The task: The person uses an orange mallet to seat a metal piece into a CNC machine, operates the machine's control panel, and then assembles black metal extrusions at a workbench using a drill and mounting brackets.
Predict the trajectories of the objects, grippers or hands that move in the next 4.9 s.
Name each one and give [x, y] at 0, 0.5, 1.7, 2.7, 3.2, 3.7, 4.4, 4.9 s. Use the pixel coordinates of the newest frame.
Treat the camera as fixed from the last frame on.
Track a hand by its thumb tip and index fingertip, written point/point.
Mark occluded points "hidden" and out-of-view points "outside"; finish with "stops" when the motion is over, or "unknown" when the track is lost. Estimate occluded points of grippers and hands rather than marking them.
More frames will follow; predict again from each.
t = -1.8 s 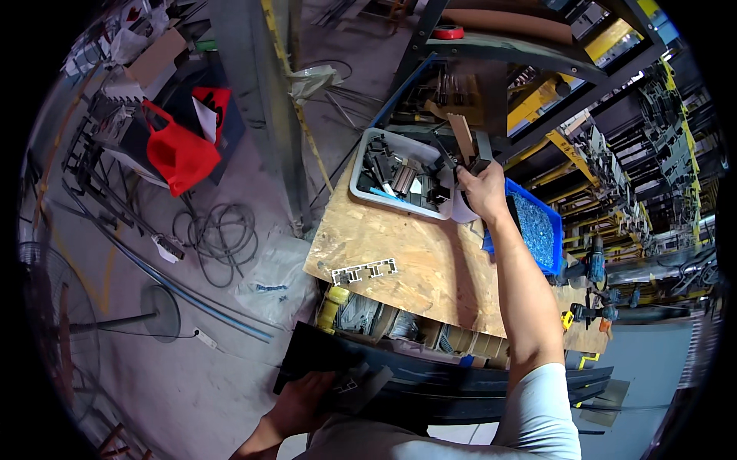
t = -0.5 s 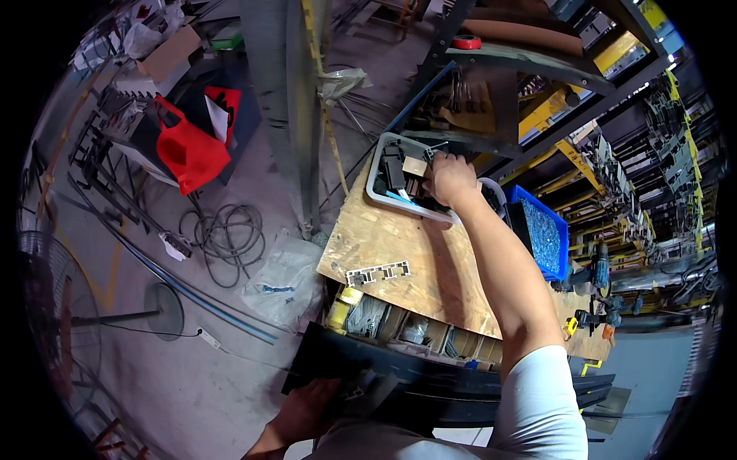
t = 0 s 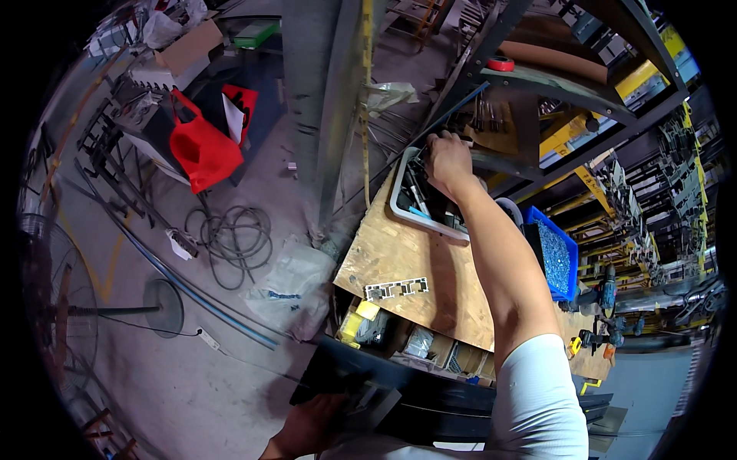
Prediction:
light wooden strip: [448, 200] [457, 216] [452, 220] stops
stack of flat metal profile offcuts: [371, 405] [371, 404] [363, 404] [381, 411] [435, 192] [427, 163] [364, 222] [342, 279]
short black profile section with silver cut edges: hidden hidden [436, 150] [469, 168] [518, 299] [503, 377] [467, 268] [475, 307]
gray ribbed profile section: hidden hidden hidden hidden hidden hidden [467, 184] [446, 174]
left hand: [345, 431]/[344, 397] [347, 430]/[342, 397] [340, 431]/[335, 399] [350, 429]/[357, 398] [406, 222]/[406, 200] [419, 181]/[413, 159] [356, 232]/[371, 234] [339, 296]/[348, 283]
right hand: [430, 156]/[436, 145] [442, 173]/[448, 170] [435, 147]/[436, 141] [488, 180]/[488, 164] [541, 324]/[548, 315] [525, 398]/[531, 394] [467, 275]/[486, 256] [453, 197]/[461, 175]

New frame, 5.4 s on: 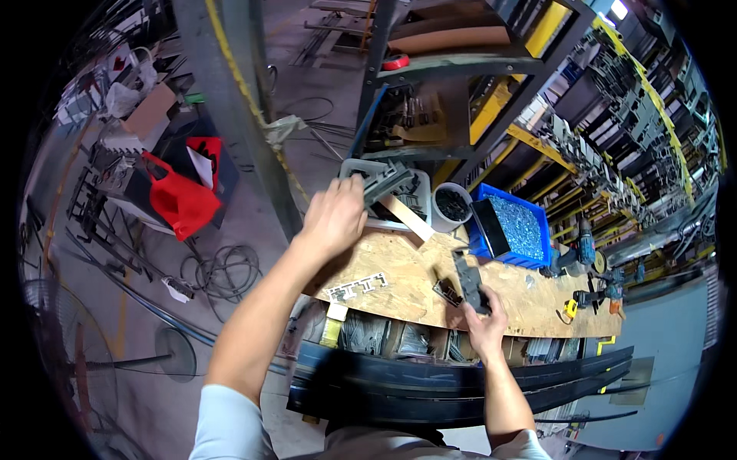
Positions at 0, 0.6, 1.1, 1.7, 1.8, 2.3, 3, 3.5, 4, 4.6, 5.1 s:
short black profile section with silver cut edges: [447, 292] [447, 292] [447, 292] [447, 292] [441, 292] [483, 340] [545, 415] [540, 434] outside outside [531, 449]
gray ribbed profile section: [470, 281] [507, 318] [509, 301] [452, 258] stops
left hand: [361, 213]/[355, 182] [397, 206]/[396, 183] [430, 376]/[431, 368] [385, 434]/[382, 427] [392, 438]/[390, 431] [429, 433]/[428, 426] [541, 390]/[542, 381] [540, 393]/[547, 409] [561, 424]/[556, 438] [531, 449]/[532, 446] [507, 431]/[515, 432]
right hand: [467, 305]/[480, 287] [490, 344]/[509, 330] [496, 318]/[504, 317] [457, 279]/[472, 270] [447, 292]/[459, 282] [479, 353]/[482, 342] [518, 429]/[534, 419] [508, 447]/[531, 444] outside/[569, 459] outside/[560, 455] outside/[551, 438]

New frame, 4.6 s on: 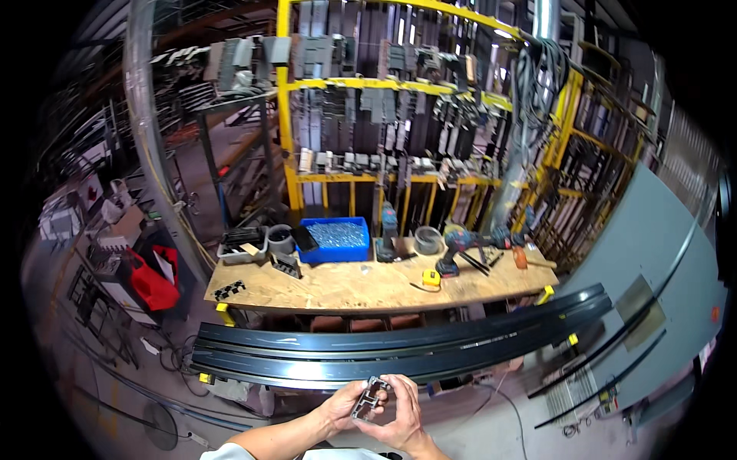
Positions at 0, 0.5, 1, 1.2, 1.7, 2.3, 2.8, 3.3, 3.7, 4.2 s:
short black profile section with silver cut edges: [370, 399] [331, 363] [293, 358] [289, 356] [277, 365] [286, 353] [216, 364] [208, 361] [195, 361] [203, 363]
left hand: [360, 380]/[381, 388] [311, 353]/[344, 368] [301, 344]/[314, 364] [287, 340]/[306, 357] [265, 346]/[287, 352] [210, 364]/[211, 361] [212, 359]/[219, 363] [216, 361]/[223, 369] [211, 369]/[220, 372] [212, 375]/[218, 371]
right hand: [357, 416]/[389, 377] [316, 383]/[347, 347] [280, 376]/[297, 335] [276, 373]/[289, 330] [279, 387]/[275, 342] [286, 376]/[300, 331] [225, 387]/[223, 347] [219, 382]/[214, 346] [209, 381]/[200, 346] [211, 382]/[202, 345]

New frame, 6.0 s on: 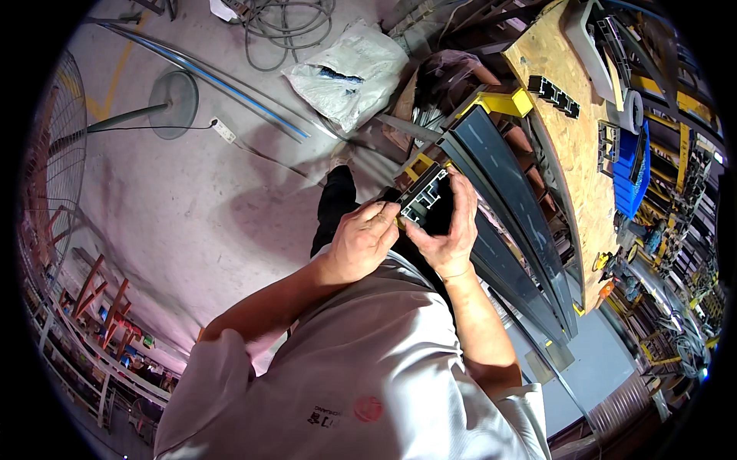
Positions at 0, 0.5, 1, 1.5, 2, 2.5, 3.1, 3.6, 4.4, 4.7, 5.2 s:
short black profile section with silver cut edges: [425, 197] [424, 197] [424, 195] [425, 195] [427, 195] [424, 196] [425, 195] [433, 196] [384, 177] [385, 176] [369, 150]
left hand: [394, 225]/[400, 206] [392, 225]/[398, 204] [392, 226]/[398, 205] [391, 226]/[397, 204] [409, 210]/[413, 174] [425, 194]/[403, 190] [428, 200]/[413, 199] [409, 193]/[400, 193] [343, 149]/[340, 134] [336, 144]/[334, 129] [325, 123]/[320, 120]
right hand: [411, 218]/[457, 173] [410, 218]/[454, 173] [409, 218]/[452, 172] [410, 218]/[451, 172] [410, 215]/[451, 175] [411, 217]/[452, 173] [414, 218]/[454, 173] [397, 221]/[440, 172] [602, 246]/[604, 246] [606, 270]/[603, 270] [578, 306]/[578, 304]

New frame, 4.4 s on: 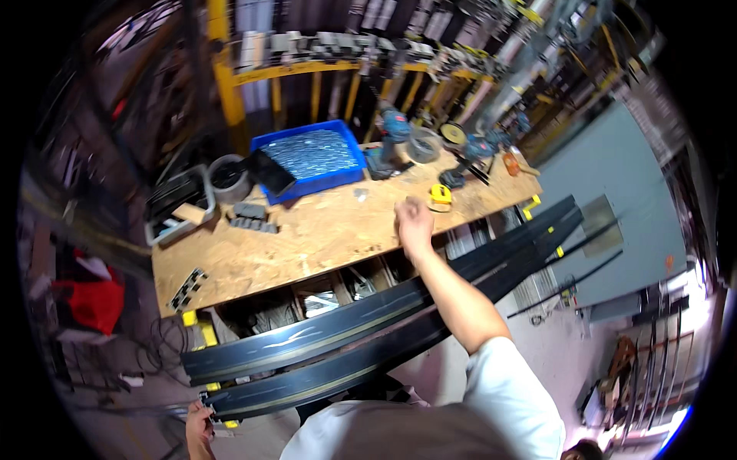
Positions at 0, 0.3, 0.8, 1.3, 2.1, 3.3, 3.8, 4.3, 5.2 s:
blue cordless drill: hidden [510, 130] [510, 130] [510, 130] [510, 125] hidden [488, 270] [310, 227] [317, 223]
left hand: [208, 412]/[202, 406] [201, 413]/[197, 407] [198, 406]/[195, 407] [213, 390]/[206, 390] [389, 445]/[391, 445] [372, 428]/[367, 428] [334, 452]/[336, 451] outside [230, 406]/[232, 411]
right hand: [394, 209]/[401, 200] [452, 184]/[456, 185] [482, 239]/[483, 236] [517, 257]/[517, 253] [494, 132]/[497, 131] unknown

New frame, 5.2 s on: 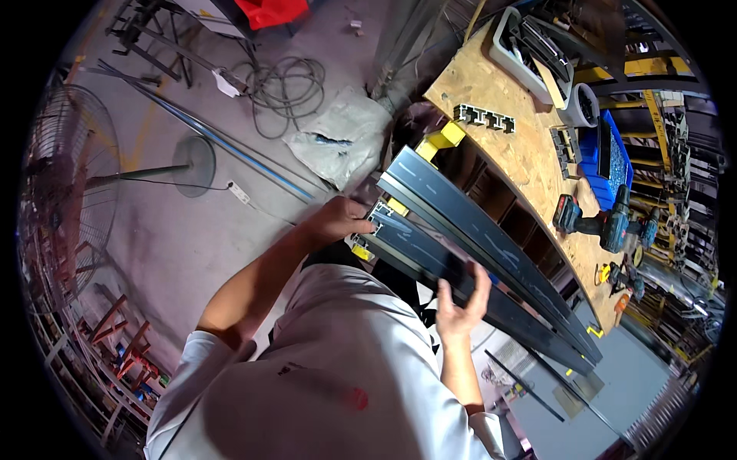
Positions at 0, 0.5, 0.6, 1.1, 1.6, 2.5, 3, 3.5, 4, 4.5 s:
blue cordless drill: [597, 222] [597, 222] [597, 222] [597, 222] [597, 222] [597, 222] [597, 222] [597, 222] [597, 222] [612, 243]
left hand: [371, 229]/[359, 232] [374, 230]/[372, 233] [374, 231]/[372, 233] [373, 235]/[370, 233] [349, 233]/[353, 220] [350, 259]/[351, 236] [367, 235]/[364, 208] [375, 231]/[376, 229] [363, 227]/[363, 225] [364, 229]/[364, 227]
right hand: [445, 281]/[479, 262] [362, 257]/[392, 204] [361, 257]/[391, 203] [366, 250]/[394, 200] [366, 246]/[393, 200] [368, 246]/[390, 199] [369, 244]/[390, 200] [362, 248]/[386, 201] [568, 237]/[577, 242] [610, 231]/[615, 223]

